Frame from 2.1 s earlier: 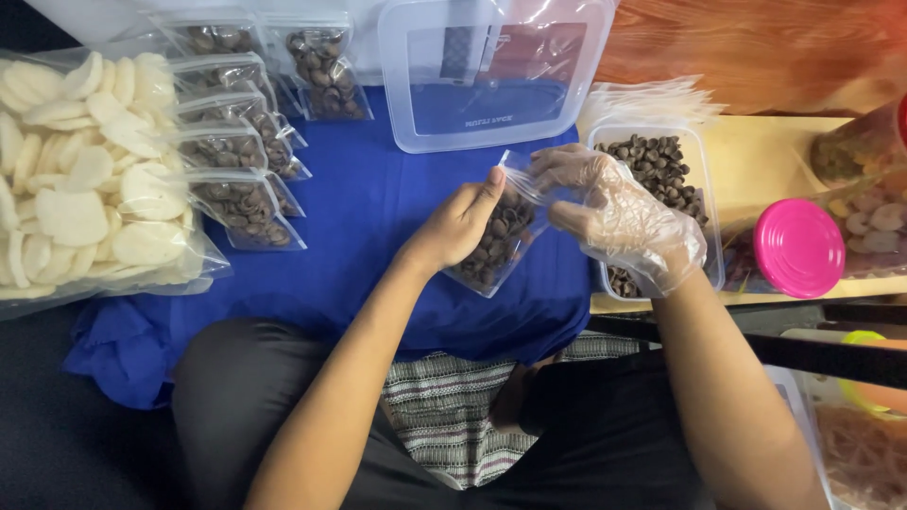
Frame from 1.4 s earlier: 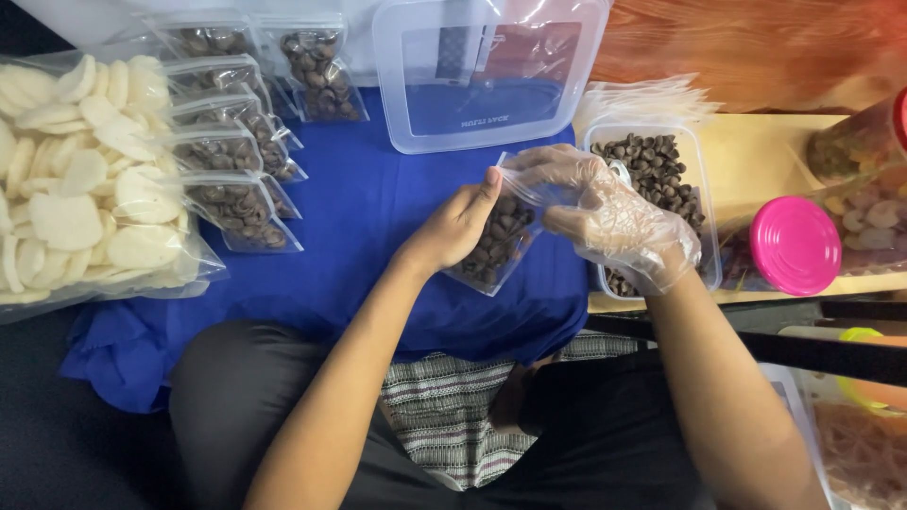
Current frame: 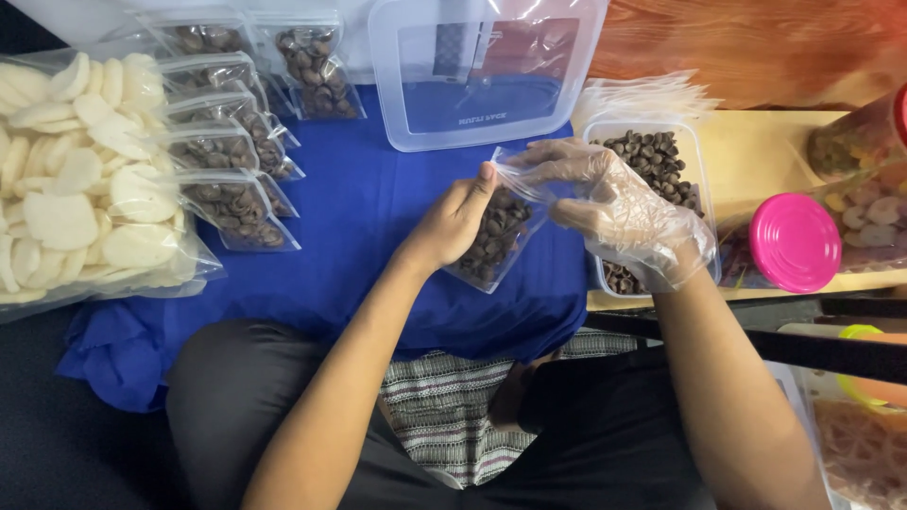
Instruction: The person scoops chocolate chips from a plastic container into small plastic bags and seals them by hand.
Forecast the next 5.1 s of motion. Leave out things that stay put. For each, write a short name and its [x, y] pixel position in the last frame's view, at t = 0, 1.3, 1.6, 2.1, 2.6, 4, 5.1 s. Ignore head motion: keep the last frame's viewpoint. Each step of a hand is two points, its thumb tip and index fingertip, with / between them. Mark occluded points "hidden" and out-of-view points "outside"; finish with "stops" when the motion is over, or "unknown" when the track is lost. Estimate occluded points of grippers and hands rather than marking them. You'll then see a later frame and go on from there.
small zip bag of chocolate chips: [496, 227] [498, 227] [499, 225] [519, 223] [563, 187] [527, 203] [528, 204]
metal spoon: hidden hidden hidden [556, 183] [609, 142] [654, 152] [662, 159]
left hand: [482, 171]/[514, 200] [481, 173]/[510, 196] [481, 170]/[512, 186] [498, 167]/[527, 178] [580, 177]/[573, 173] [590, 234]/[576, 181] [587, 230]/[576, 178]
right hand: [547, 202]/[524, 183] [553, 206]/[537, 203] [556, 207]/[552, 209] [557, 225]/[538, 207] [590, 185]/[591, 179] [624, 220]/[628, 221] [630, 158]/[628, 149]

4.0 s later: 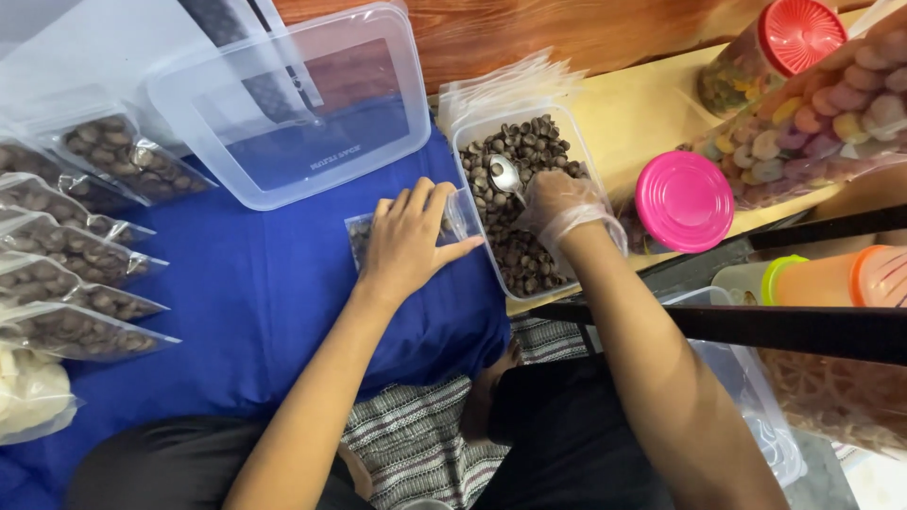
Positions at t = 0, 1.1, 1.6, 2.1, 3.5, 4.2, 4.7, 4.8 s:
metal spoon: [536, 139] [530, 151] [534, 177] [565, 177] [526, 180] [552, 168] [500, 188] [505, 186]
left hand: [478, 246]/[449, 195] [477, 240]/[450, 192] [477, 238]/[449, 188] [476, 238]/[449, 186] [472, 237]/[445, 185] [473, 234]/[443, 178] stops
right hand: [526, 214]/[532, 213] [499, 157]/[496, 148] [538, 133]/[534, 141] [519, 139]/[517, 149] [547, 154]/[535, 168] [582, 136]/[568, 156] [514, 167]/[498, 182] [521, 167]/[505, 185]

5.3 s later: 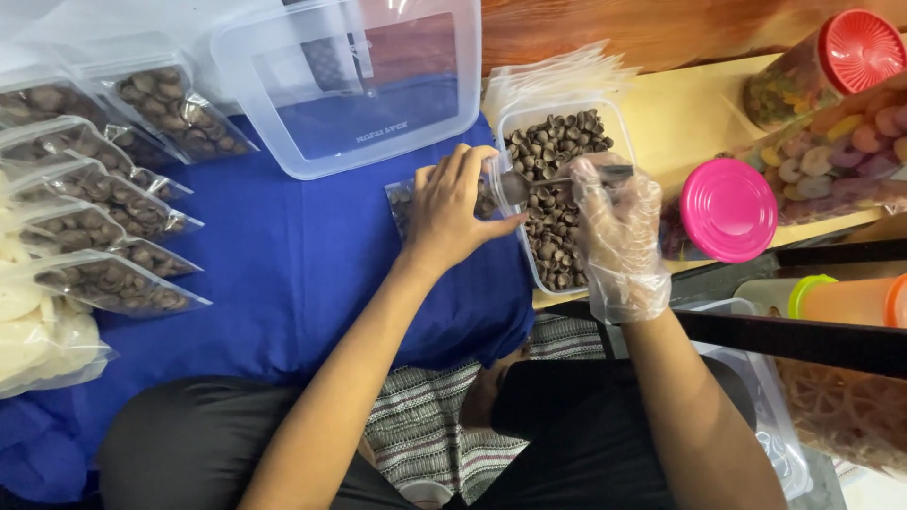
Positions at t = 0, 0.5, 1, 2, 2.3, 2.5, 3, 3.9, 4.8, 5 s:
metal spoon: [560, 180] [606, 153] [582, 162] [570, 174] [578, 177] [586, 171] [567, 174] [568, 180] [575, 176] [586, 171]
right hand: [581, 159]/[559, 176] [632, 129]/[613, 144] [591, 148]/[588, 154] [595, 160]/[582, 170] [601, 158]/[588, 169] [614, 152]/[603, 160] [583, 156]/[577, 162] [580, 154]/[570, 167] [601, 156]/[590, 166] [601, 153]/[586, 166]

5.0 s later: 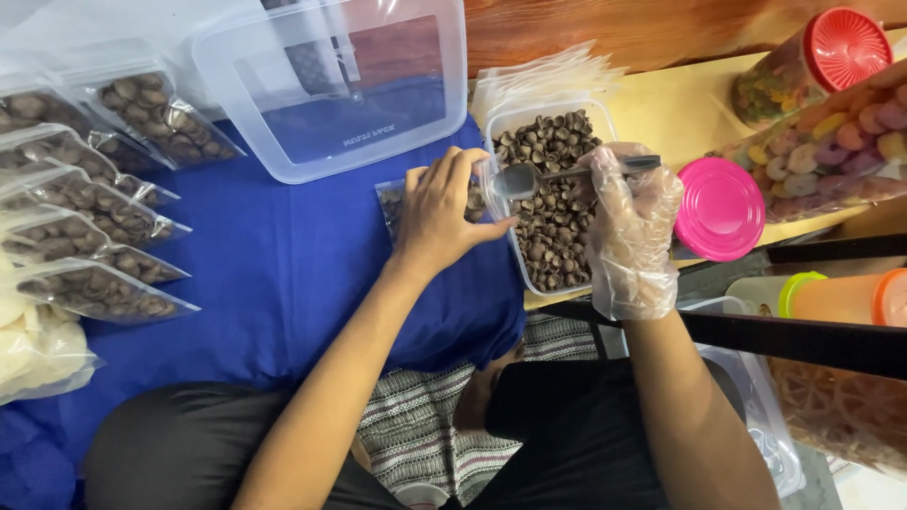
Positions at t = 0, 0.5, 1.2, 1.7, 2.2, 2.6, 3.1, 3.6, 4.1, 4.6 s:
metal spoon: [571, 173] [560, 178] [588, 152] [568, 163] [569, 167] [574, 165] [566, 164] [591, 157] [549, 170] [562, 173]
right hand: [585, 155]/[571, 168] [587, 144]/[570, 163] [613, 131]/[602, 142] [583, 141]/[578, 152] [592, 147]/[582, 156] [598, 147]/[587, 154] [582, 145]/[580, 153] [623, 138]/[611, 147] [563, 159]/[549, 171] [586, 147]/[585, 153]

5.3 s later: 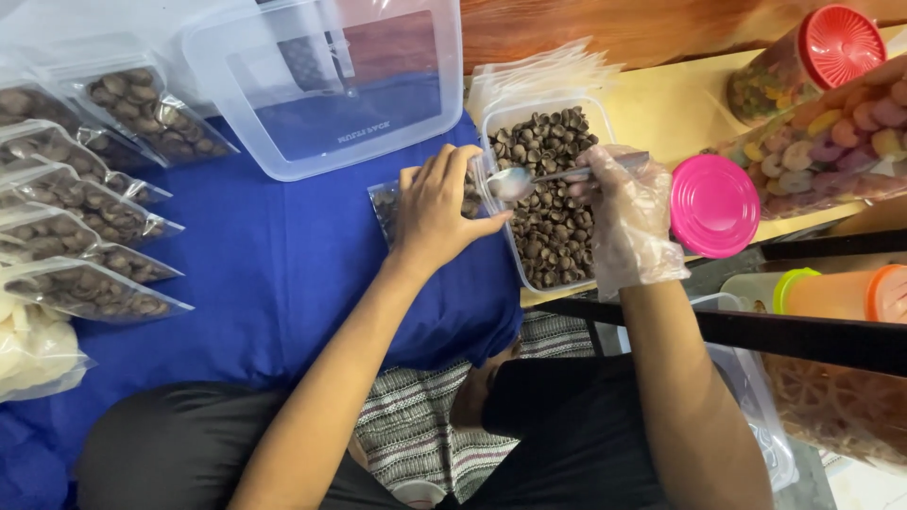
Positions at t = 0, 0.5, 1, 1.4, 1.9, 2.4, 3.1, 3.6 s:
small zip bag of chocolate chips: [432, 201] [433, 206] [436, 206] [435, 206] [434, 206] [433, 206] [452, 208] [432, 203]
metal spoon: [564, 174] [610, 149] [559, 166] [561, 170] [593, 155] [557, 185] [534, 225] hidden
left hand: [503, 222]/[480, 157] [504, 224]/[483, 163] [509, 228]/[485, 163] [508, 224]/[484, 162] [505, 220]/[481, 162] [504, 221]/[480, 161] [507, 245]/[495, 165] [469, 228]/[448, 170]
right hand: [590, 149]/[588, 159] [628, 123]/[624, 133] [574, 149]/[571, 153] [580, 144]/[575, 153] [624, 132]/[618, 142] [563, 178]/[567, 173] [502, 200]/[505, 176] [475, 183]/[472, 181]

